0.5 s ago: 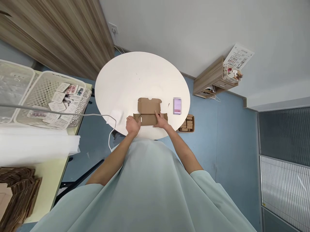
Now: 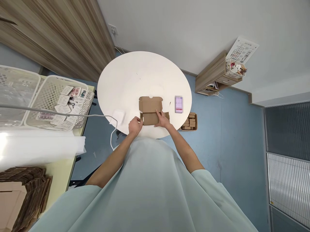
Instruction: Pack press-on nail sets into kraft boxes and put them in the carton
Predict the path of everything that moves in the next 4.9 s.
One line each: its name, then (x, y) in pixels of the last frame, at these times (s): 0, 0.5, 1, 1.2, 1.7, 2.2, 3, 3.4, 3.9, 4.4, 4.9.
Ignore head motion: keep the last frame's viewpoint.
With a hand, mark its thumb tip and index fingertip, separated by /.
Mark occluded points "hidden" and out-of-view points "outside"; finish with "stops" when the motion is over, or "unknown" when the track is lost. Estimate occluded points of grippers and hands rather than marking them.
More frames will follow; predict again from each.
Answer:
white foam-wrapped nail set: (118, 118) (118, 118) (118, 118) (118, 118) (118, 118) (118, 118) (118, 119) (119, 117) (139, 115) (153, 118) (151, 121)
left hand: (141, 121)/(141, 121) (143, 122)/(142, 122) (142, 122)/(141, 122) (143, 122)/(142, 122) (143, 122)/(141, 122) (143, 122)/(142, 122) (131, 117)/(126, 115) (123, 119)/(115, 116) (141, 116)/(133, 115) (150, 119)/(148, 118) (148, 122)/(147, 120)
right hand: (153, 128)/(156, 110) (153, 128)/(156, 110) (163, 120)/(167, 111) (168, 121)/(169, 120) (159, 119)/(160, 121) (162, 120)/(161, 121) (158, 120)/(159, 123) (148, 118)/(148, 122) (147, 116)/(149, 116) (155, 119)/(157, 119) (154, 121)/(154, 122)

